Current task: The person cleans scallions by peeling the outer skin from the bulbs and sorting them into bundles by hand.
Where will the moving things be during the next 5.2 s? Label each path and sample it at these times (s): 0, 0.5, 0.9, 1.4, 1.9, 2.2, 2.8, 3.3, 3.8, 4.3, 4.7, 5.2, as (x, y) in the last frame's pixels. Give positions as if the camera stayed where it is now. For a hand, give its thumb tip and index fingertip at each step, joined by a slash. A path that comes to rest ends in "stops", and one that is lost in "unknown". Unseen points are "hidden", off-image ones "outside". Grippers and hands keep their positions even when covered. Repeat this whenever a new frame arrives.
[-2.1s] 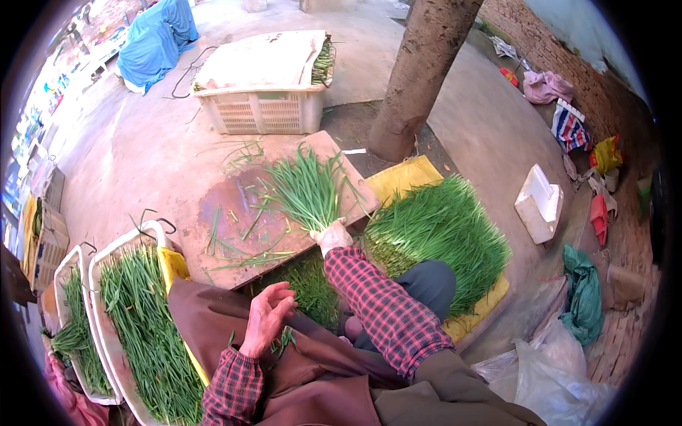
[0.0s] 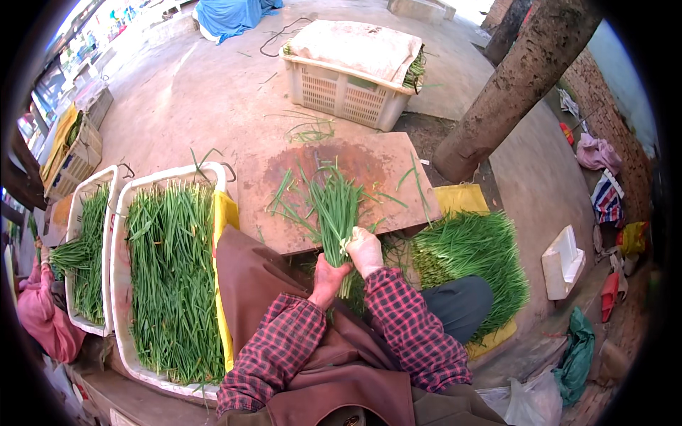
bunch of green scallions: (336, 216) (335, 217) (336, 218) (335, 216) (338, 221) (336, 227) (333, 226) (366, 224) (346, 153) (333, 157) (282, 190) (283, 236)
left hand: (350, 262)/(336, 255) (351, 263)/(331, 257) (352, 263)/(332, 254) (345, 264)/(329, 256) (350, 265)/(332, 255) (349, 262)/(341, 250) (344, 257)/(344, 252) (361, 280)/(356, 256) (363, 208)/(349, 152) (352, 173)/(347, 169) (278, 149)/(277, 154) (256, 195)/(260, 203)
right hand: (344, 242)/(348, 235) (334, 251)/(343, 234) (332, 252)/(335, 242) (329, 245)/(336, 238) (349, 212)/(351, 197) (374, 211)/(372, 200) (369, 266)/(374, 265) (356, 243)/(346, 236) (336, 198)/(340, 174) (323, 190)/(325, 182) (367, 216)/(378, 197) (338, 241)/(336, 237)

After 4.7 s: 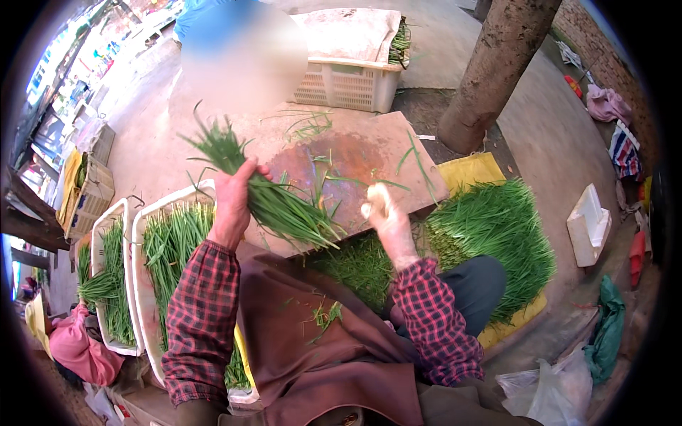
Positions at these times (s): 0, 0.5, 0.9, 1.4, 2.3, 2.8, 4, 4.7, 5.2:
bunch of green scallions: (269, 198) (280, 243) (287, 257) (268, 257) (272, 251) (223, 243) (257, 249) (272, 259) (250, 258)
left hand: (256, 159)/(258, 164) (245, 208)/(252, 214) (250, 222)/(254, 229) (224, 226)/(233, 232) (219, 225)/(229, 227) (178, 217)/(187, 220) (204, 214)/(213, 217) (227, 218)/(236, 217) (199, 212)/(214, 225)
right hand: (360, 210)/(371, 187) (333, 240)/(332, 235) (336, 246)/(335, 238) (338, 266)/(341, 254) (328, 273)/(328, 267) (379, 251)/(376, 248) (376, 253)/(378, 243) (318, 263)/(315, 250) (360, 268)/(361, 264)

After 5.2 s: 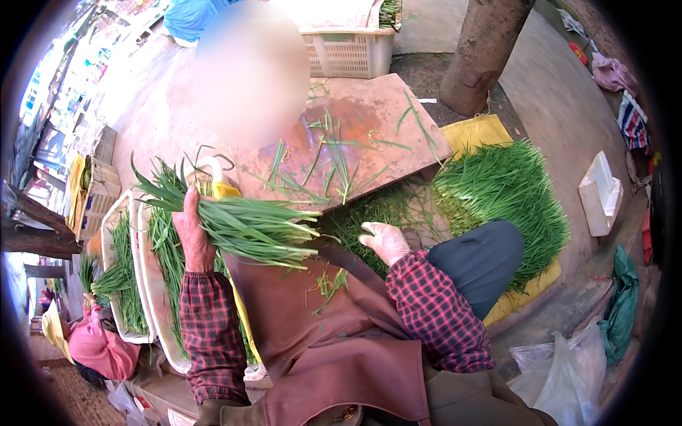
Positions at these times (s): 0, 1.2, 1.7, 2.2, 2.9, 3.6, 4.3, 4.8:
bunch of green scallions: (245, 227) (256, 224) (263, 230) (264, 230) (266, 230) (266, 221) (257, 205) (253, 203)
left hand: (190, 186)/(206, 197) (208, 195)/(219, 195) (216, 196)/(225, 197) (215, 197)/(224, 198) (220, 198)/(226, 197) (217, 203)/(227, 203) (211, 206)/(220, 200) (214, 210)/(224, 201)
right hand: (362, 232)/(363, 228) (338, 217)/(330, 213) (299, 235)/(297, 220) (326, 224)/(319, 219) (307, 229)/(305, 215) (350, 208)/(346, 203) (312, 231)/(306, 223) (369, 210)/(361, 205)

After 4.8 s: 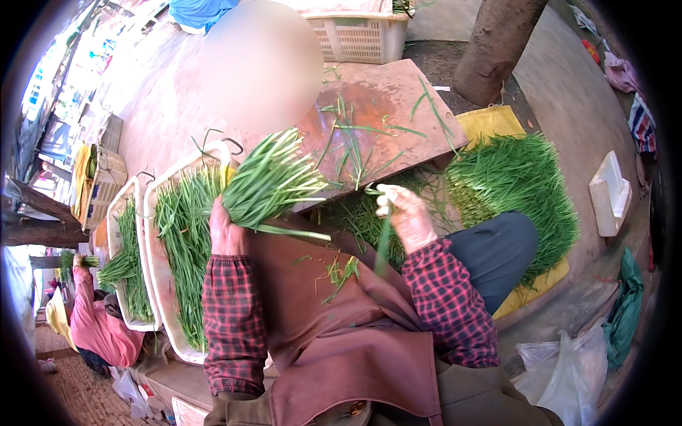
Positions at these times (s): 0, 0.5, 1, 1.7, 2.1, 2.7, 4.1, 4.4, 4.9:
bunch of green scallions: (264, 186) (274, 191) (276, 194) (272, 189) (273, 187) (268, 173) (259, 172) (260, 172) (245, 172)
left hand: (223, 193)/(234, 184) (224, 185)/(236, 179) (229, 185)/(240, 180) (233, 188)/(244, 180) (232, 190)/(244, 181) (230, 192)/(241, 181) (256, 209)/(255, 195) (258, 209)/(257, 195) (239, 217)/(240, 201)
right hand: (385, 196)/(376, 191) (331, 188)/(330, 168) (342, 176)/(335, 169) (307, 204)/(309, 187) (341, 177)/(335, 177) (306, 197)/(302, 196) (327, 171)/(320, 159) (306, 177)/(304, 169) (372, 173)/(362, 168)

